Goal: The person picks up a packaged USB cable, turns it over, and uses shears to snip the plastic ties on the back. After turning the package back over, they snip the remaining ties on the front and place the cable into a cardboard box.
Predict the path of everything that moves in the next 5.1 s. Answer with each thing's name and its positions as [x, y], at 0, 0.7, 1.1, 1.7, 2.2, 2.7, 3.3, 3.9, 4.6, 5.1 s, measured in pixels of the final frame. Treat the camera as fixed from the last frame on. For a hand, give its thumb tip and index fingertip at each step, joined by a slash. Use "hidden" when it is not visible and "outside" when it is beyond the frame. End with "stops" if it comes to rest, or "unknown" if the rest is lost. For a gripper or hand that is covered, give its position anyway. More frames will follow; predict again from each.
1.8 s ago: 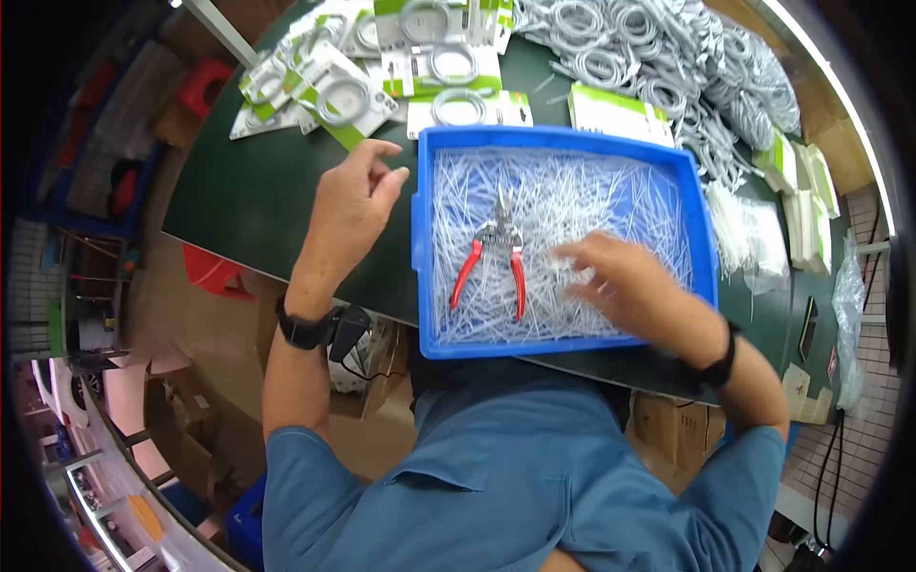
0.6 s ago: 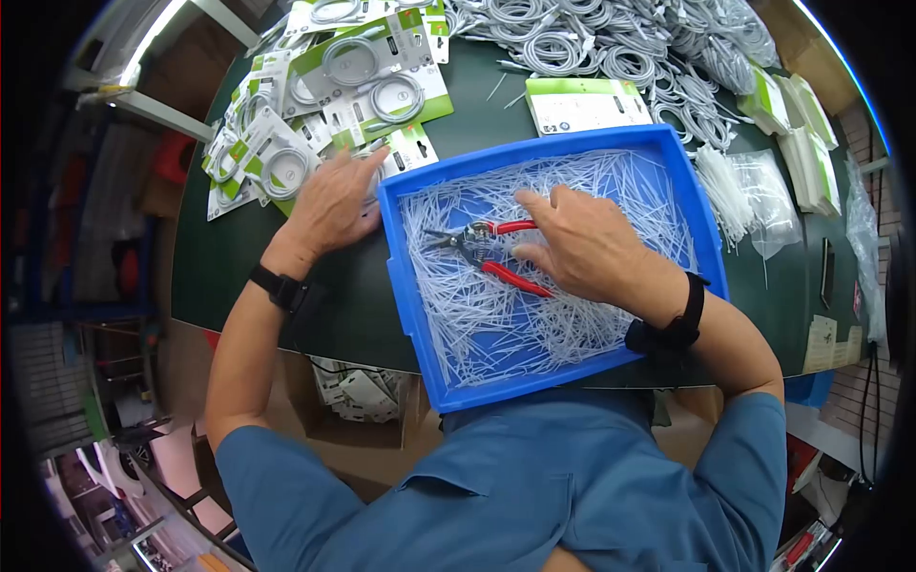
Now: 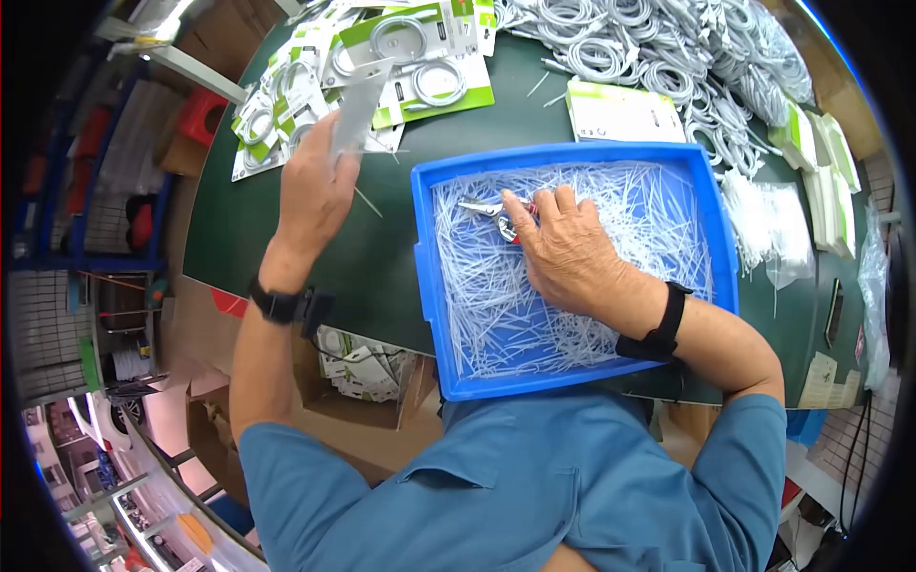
red-handled shears: [510, 222] [603, 219] [647, 236] [618, 239] [651, 245] [647, 248] [637, 254] [624, 275] [595, 304] [592, 305]
blue tray of tie clippings: [572, 267] [572, 267] [577, 267] [564, 245] [556, 242] stops
green and white USB cable package: [358, 112] [424, 244] [469, 252] [391, 211] [515, 265] [528, 257] [514, 236] [553, 251] [537, 266] [541, 267]
left hand: [347, 147]/[341, 115] [422, 270]/[420, 246] [462, 256]/[454, 249] [379, 222]/[386, 209] [464, 263]/[482, 226] [505, 265]/[486, 224] [487, 228]/[484, 191] [545, 244]/[533, 202] [522, 244]/[524, 225] [528, 247]/[529, 226]
right hand: [539, 249]/[514, 193] [622, 256]/[617, 191] [641, 270]/[653, 212] [627, 278]/[628, 216] [662, 280]/[664, 218] [662, 277]/[654, 219] [638, 294]/[648, 223] [626, 311]/[639, 243] [604, 342]/[602, 270] [598, 347]/[596, 273]

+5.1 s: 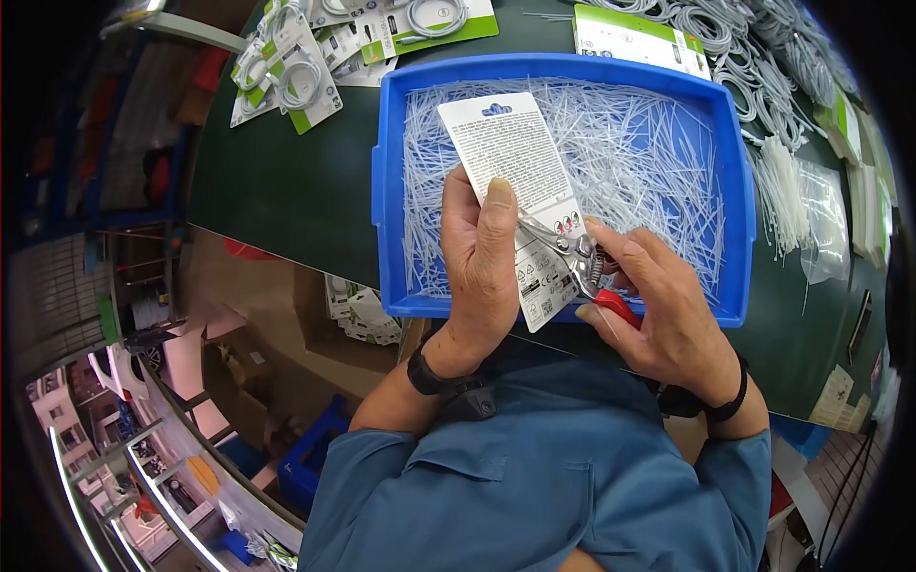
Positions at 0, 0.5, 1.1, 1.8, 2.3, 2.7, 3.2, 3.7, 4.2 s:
red-handled shears: [584, 262] [580, 261] [587, 266] [588, 265] [592, 285] [621, 277] [545, 310] stops
green and white USB cable package: [517, 209] [520, 210] [454, 182] [473, 187] [502, 172] [357, 250] [349, 251] [352, 262] [372, 285]
left hand: [497, 182]/[509, 160] [502, 181]/[516, 161] [406, 163]/[425, 135] [427, 167]/[449, 135] [479, 175]/[480, 133] [364, 171]/[403, 205] [336, 148]/[403, 227] [329, 160]/[402, 233] [317, 166]/[418, 244]
right hand: [589, 314]/[592, 223] [588, 306]/[589, 225] [598, 310]/[595, 226] [599, 316]/[598, 231] [601, 327]/[606, 246] [628, 331]/[630, 233] [582, 354]/[547, 272] [580, 358]/[545, 276] [586, 349]/[548, 279]

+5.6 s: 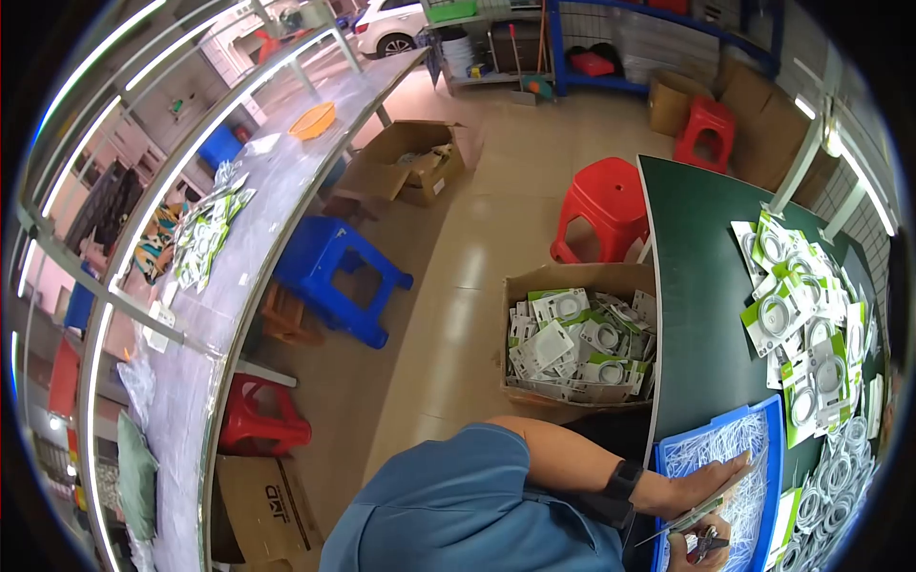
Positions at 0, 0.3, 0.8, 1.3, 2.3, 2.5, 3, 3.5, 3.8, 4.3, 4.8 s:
red-handled shears: [701, 545] [713, 541] [709, 542] [750, 567] outside outside [730, 562] [728, 558] [724, 561] [702, 563] [700, 555]
green and white USB cable package: [694, 515] [700, 509] [701, 504] [594, 320] hidden hidden hidden hidden hidden hidden hidden
green and white USB cable package: [777, 315] [777, 315] [777, 315] [777, 315] [780, 313] [778, 304] [789, 312] [741, 484] [738, 497] [716, 505] [714, 513]
left hand: [743, 455]/[718, 503] [749, 449]/[721, 502] [746, 451]/[735, 481] [587, 273]/[595, 298] [787, 344]/[792, 298] [778, 340]/[788, 304] [808, 303]/[810, 298] [768, 483]/[774, 476] [762, 502]/[770, 492] [745, 508]/[751, 500] [752, 507]/[745, 508]
right hand: [670, 537]/[695, 520] [683, 525]/[698, 520] [684, 528]/[697, 524] [739, 547]/[747, 545] outside/[727, 564] outside/[727, 565] [715, 570]/[741, 549] outside/[747, 560] outside/[743, 562] outside/[723, 564] [671, 570]/[722, 553]

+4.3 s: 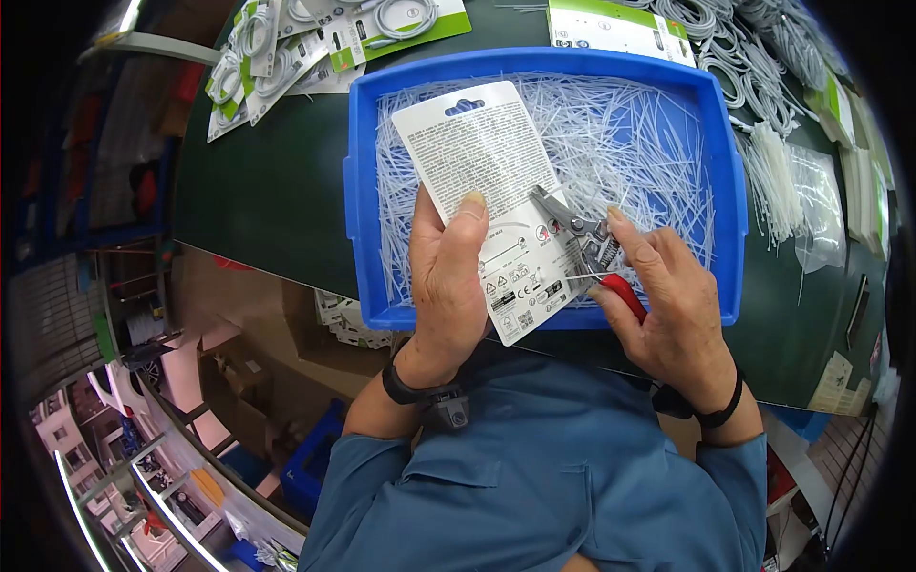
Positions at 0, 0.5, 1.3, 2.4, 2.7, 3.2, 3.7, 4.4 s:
red-handled shears: [593, 249] [563, 269] [565, 287] [551, 296] [605, 265] [508, 324] [495, 319] [505, 317]
green and white USB cable package: [490, 210] [498, 218] [417, 214] [430, 220] [382, 192] [275, 305] [288, 300] [318, 290]
left hand: [470, 196]/[479, 154] [464, 185]/[497, 163] [361, 195]/[406, 162] [384, 204]/[412, 165] [361, 228]/[368, 175] [261, 184]/[329, 266] [281, 175]/[339, 263] [330, 167]/[353, 250]
right hand: [606, 293]/[613, 209] [578, 317]/[571, 231] [582, 330]/[572, 251] [572, 335]/[561, 263] [609, 313]/[610, 225] [554, 360]/[509, 287] [541, 351]/[497, 287] [551, 344]/[502, 282]

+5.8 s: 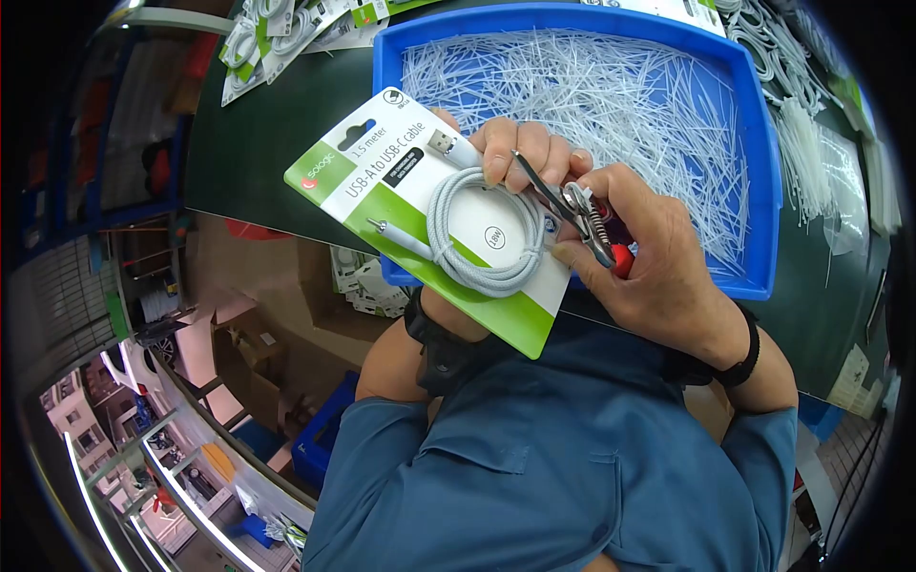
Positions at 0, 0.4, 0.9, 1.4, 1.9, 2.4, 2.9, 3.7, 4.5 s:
red-handled shears: [584, 219] [617, 214] [678, 148] [669, 139] [655, 136] [631, 152] [665, 107] [622, 189] [608, 189]
green and white USB cable package: [435, 217] [426, 226] [263, 298] [330, 280] hidden hidden hidden hidden hidden
green and white USB cable package: outside outside outside outside outside outside [192, 24] [446, 133] [451, 134]
left hand: [443, 110]/[482, 183] [422, 119]/[465, 184] [223, 253]/[255, 274] [287, 278]/[315, 287] [227, 145]/[226, 147] outside [172, 16]/[169, 25] [396, 124]/[414, 87] [415, 145]/[416, 100]
right hand: [562, 248]/[577, 204] [572, 250]/[581, 225] [648, 188]/[641, 167] [699, 139]/[610, 137] [702, 121]/[589, 120] [656, 189]/[591, 136] [740, 112]/[602, 114] [626, 253]/[628, 134] [618, 248]/[631, 138]

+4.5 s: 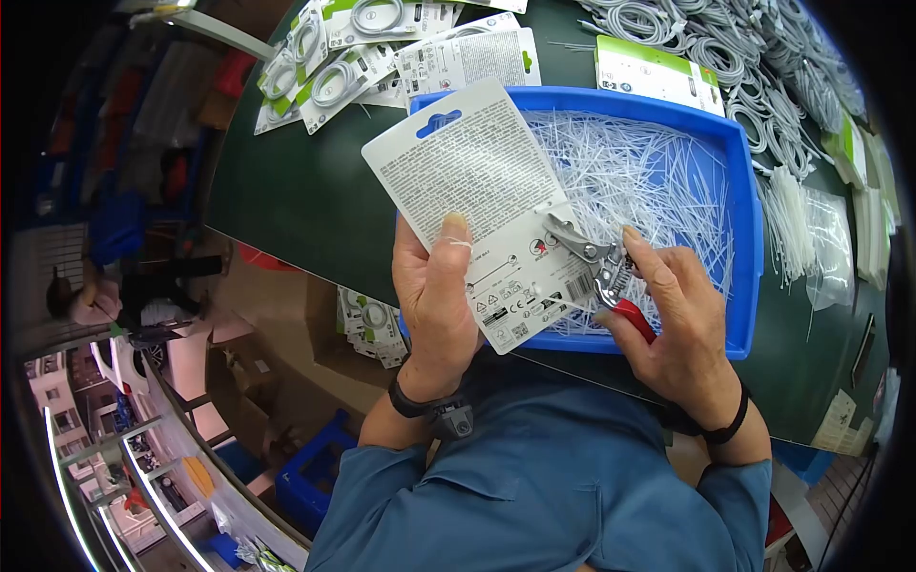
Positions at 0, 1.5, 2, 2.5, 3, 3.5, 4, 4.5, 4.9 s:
red-handled shears: [604, 267] [568, 295] [566, 296] [572, 297] [583, 311] [580, 309] [627, 278] [545, 341] [536, 338]
green and white USB cable package: [479, 214] [505, 243] [513, 247] [515, 248] [478, 232] [480, 231] [445, 188] [352, 281] [362, 285]
left hand: [451, 222]/[453, 180] [456, 220]/[493, 191] [476, 222]/[503, 190] [473, 219]/[505, 192] [414, 209]/[456, 181] [421, 213]/[463, 183] [402, 212]/[416, 161] [346, 189]/[390, 255] [346, 191]/[400, 259]
right hand: [608, 317]/[626, 227] [584, 347]/[585, 261] [581, 341]/[578, 256] [586, 339]/[585, 261] [596, 354]/[593, 276] [594, 352]/[592, 277] [625, 329]/[637, 232] [576, 381]/[550, 302] [569, 379]/[540, 302]

